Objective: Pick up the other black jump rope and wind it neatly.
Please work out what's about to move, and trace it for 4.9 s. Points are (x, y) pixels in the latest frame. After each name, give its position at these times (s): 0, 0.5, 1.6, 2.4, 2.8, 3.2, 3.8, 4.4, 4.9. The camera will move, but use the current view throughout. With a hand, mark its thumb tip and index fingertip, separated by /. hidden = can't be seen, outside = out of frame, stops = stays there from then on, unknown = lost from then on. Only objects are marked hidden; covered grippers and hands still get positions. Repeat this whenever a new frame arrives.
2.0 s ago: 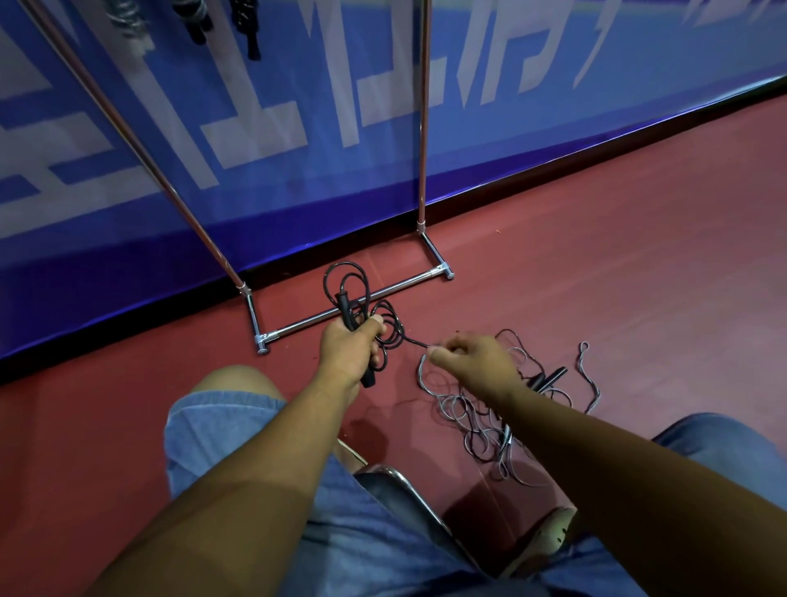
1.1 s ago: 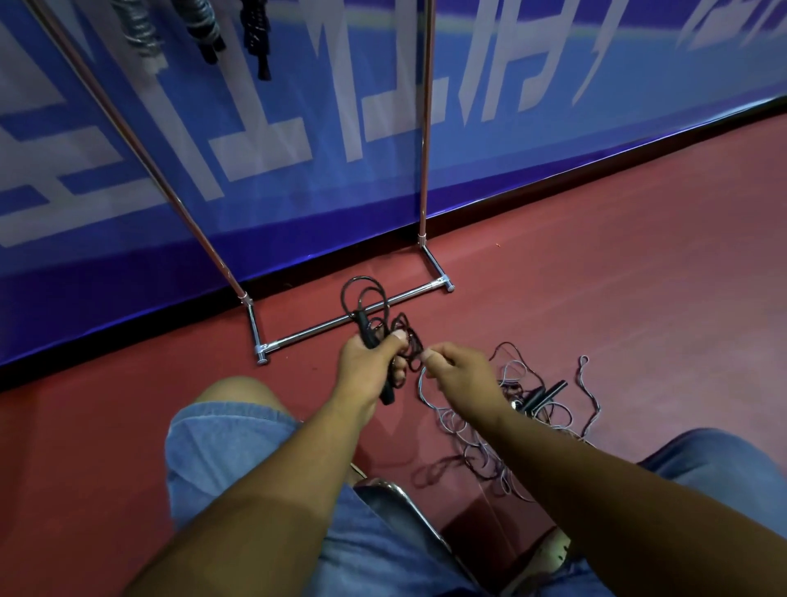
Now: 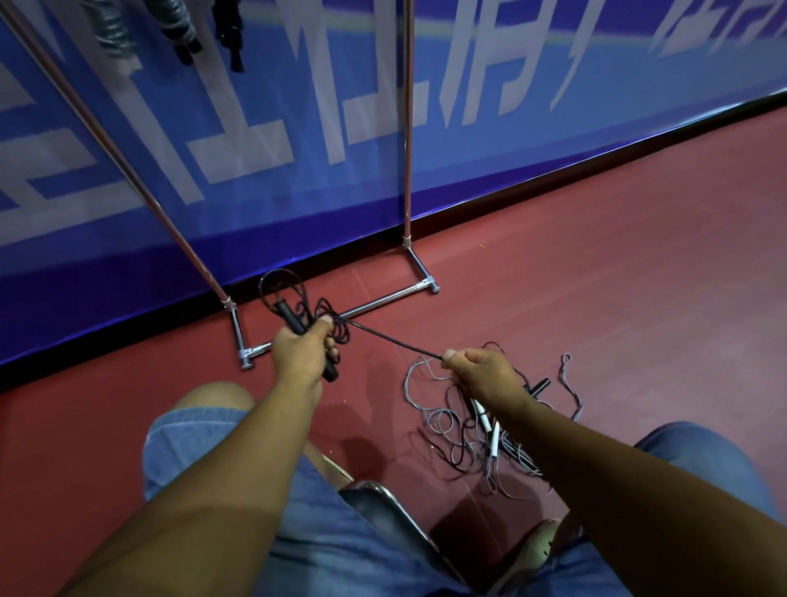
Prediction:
black jump rope: (312, 327) (386, 344) (345, 342) (398, 355) (314, 332) (398, 361) (399, 354) (339, 329) (372, 358)
left hand: (329, 322)/(326, 327) (411, 351)/(404, 355) (364, 342)/(360, 344) (412, 367)/(402, 363) (335, 324)/(325, 333) (412, 371)/(399, 371) (413, 370)/(407, 357) (360, 332)/(349, 332) (391, 363)/(382, 362)
right hand: (446, 351)/(447, 374) (422, 353)/(429, 377) (435, 371)/(448, 395) (427, 365)/(434, 394) (456, 368)/(470, 392) (413, 389)/(426, 402) (426, 365)/(430, 391) (445, 380)/(449, 404) (431, 398)/(442, 418)

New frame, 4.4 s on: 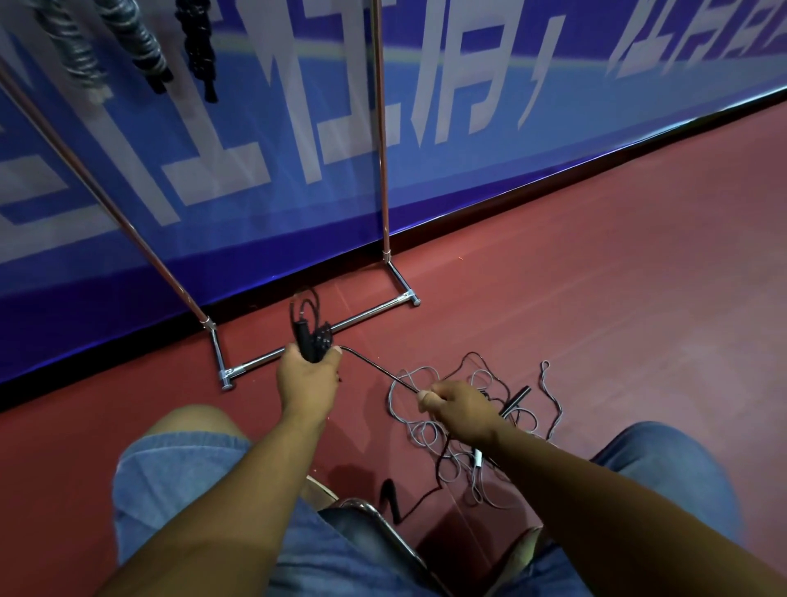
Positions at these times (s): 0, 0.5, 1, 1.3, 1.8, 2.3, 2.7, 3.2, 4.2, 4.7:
black jump rope: (315, 346) (348, 373) (373, 391) (350, 367) (277, 350) (354, 388) (363, 397) (331, 372) (355, 383) (353, 388)
left hand: (336, 348)/(325, 348) (368, 377)/(359, 377) (386, 407)/(382, 393) (367, 368)/(352, 365) (294, 341)/(281, 347) (370, 388)/(361, 387) (372, 403)/(369, 398) (342, 365)/(335, 369) (365, 390)/(372, 361) (377, 386)/(367, 358)
right hand: (421, 392)/(426, 416) (408, 411)/(419, 430) (390, 391)/(398, 415) (410, 379)/(410, 402) (429, 403)/(435, 422) (393, 399)/(395, 418) (392, 389)/(386, 408) (393, 397)/(398, 408) (375, 332)/(374, 335) (358, 338)/(358, 334)

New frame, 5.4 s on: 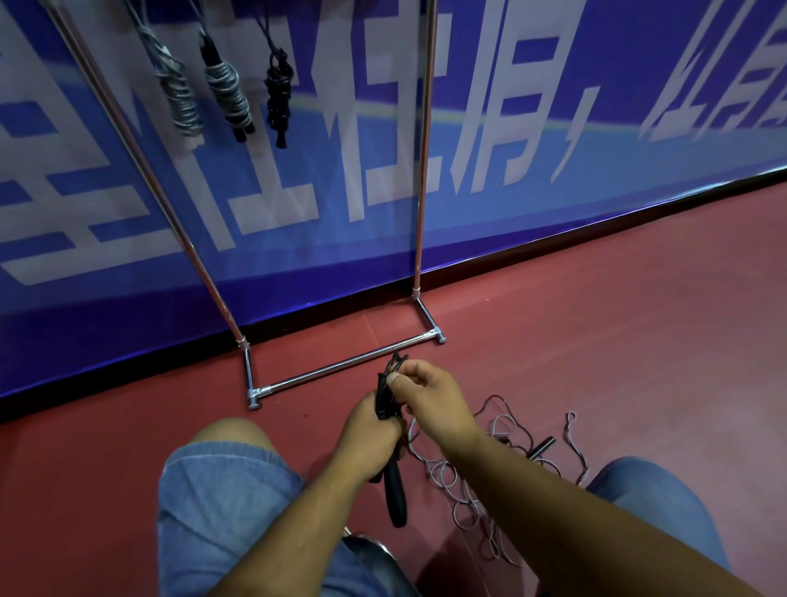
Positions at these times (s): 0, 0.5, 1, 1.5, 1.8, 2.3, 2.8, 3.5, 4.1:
black jump rope: (390, 428) (392, 428) (390, 433) (390, 452) (387, 442) (392, 447) (393, 443) (405, 421) (382, 391)
left hand: (394, 427)/(406, 409) (399, 428)/(425, 392) (402, 413)/(411, 387) (416, 417)/(416, 423) (414, 423)/(409, 417) (417, 433)/(419, 428) (428, 442)/(417, 422) (431, 427)/(417, 418) (400, 392)/(398, 401)
right hand: (392, 380)/(391, 387) (396, 383)/(401, 381) (418, 374)/(409, 381) (411, 383)/(413, 392) (417, 367)/(427, 379) (392, 402)/(403, 399) (394, 403)/(405, 405) (423, 374)/(432, 386) (430, 364)/(418, 363)

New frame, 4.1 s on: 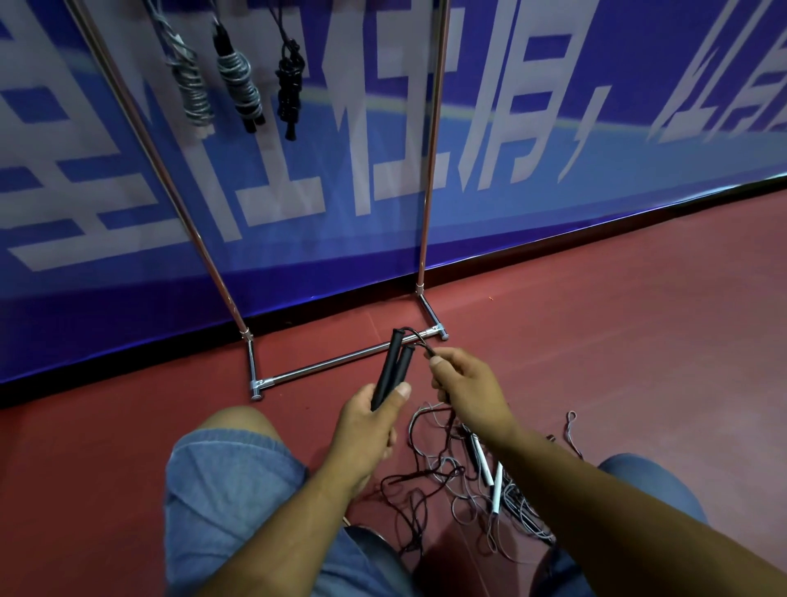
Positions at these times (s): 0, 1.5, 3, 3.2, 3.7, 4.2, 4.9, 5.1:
black jump rope: (387, 384) (364, 366) (399, 442) (408, 450) (422, 446) (420, 404) (383, 392) (380, 395)
left hand: (405, 385)/(402, 394) (374, 351)/(377, 373) (402, 382)/(382, 442) (414, 392)/(406, 448) (444, 416)/(422, 438) (402, 368)/(408, 390) (362, 353)/(364, 386) (364, 360)/(361, 392)
right hand: (436, 359)/(423, 358) (387, 397)/(401, 415) (401, 418)/(400, 404) (405, 423)/(418, 425) (412, 404)/(425, 405) (427, 398)/(418, 402) (386, 428)/(394, 438) (385, 438)/(404, 451)

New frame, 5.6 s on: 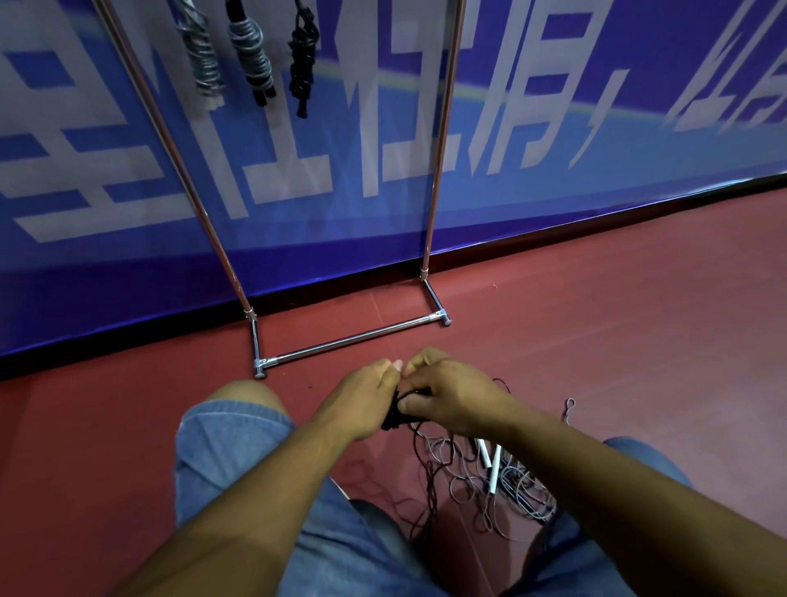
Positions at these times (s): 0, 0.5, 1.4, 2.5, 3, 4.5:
black jump rope: (401, 410) (415, 413) (434, 404) (419, 365) (394, 377) (417, 414)
left hand: (398, 360)/(387, 388) (405, 350)/(405, 387) (430, 363)/(422, 383) (401, 342)/(402, 365) (386, 355)/(380, 368) (400, 366)/(415, 397)
right hand: (401, 399)/(399, 402) (406, 385)/(415, 391) (418, 381)/(430, 404) (424, 382)/(415, 400) (401, 412)/(430, 423) (422, 406)/(416, 417)

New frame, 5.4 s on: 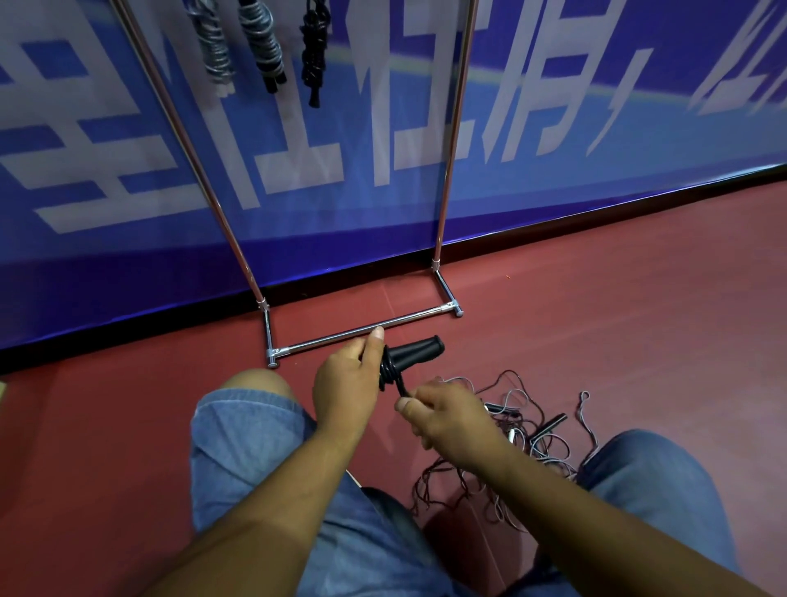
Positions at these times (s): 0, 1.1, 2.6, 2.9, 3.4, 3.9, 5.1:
black jump rope: (396, 362) (420, 406) (433, 371) (414, 362) (403, 364) (423, 411) (449, 430)
left hand: (377, 330)/(374, 374) (407, 363)/(409, 383) (447, 380)/(445, 353) (409, 352)/(419, 362) (405, 356)/(407, 363) (416, 371)/(416, 419) (453, 440)/(438, 438)
right hand: (400, 400)/(420, 426) (427, 382)/(428, 396) (449, 383)/(444, 393) (434, 374)/(430, 395) (431, 397)/(440, 405) (435, 403)/(433, 406) (442, 409)/(454, 429)

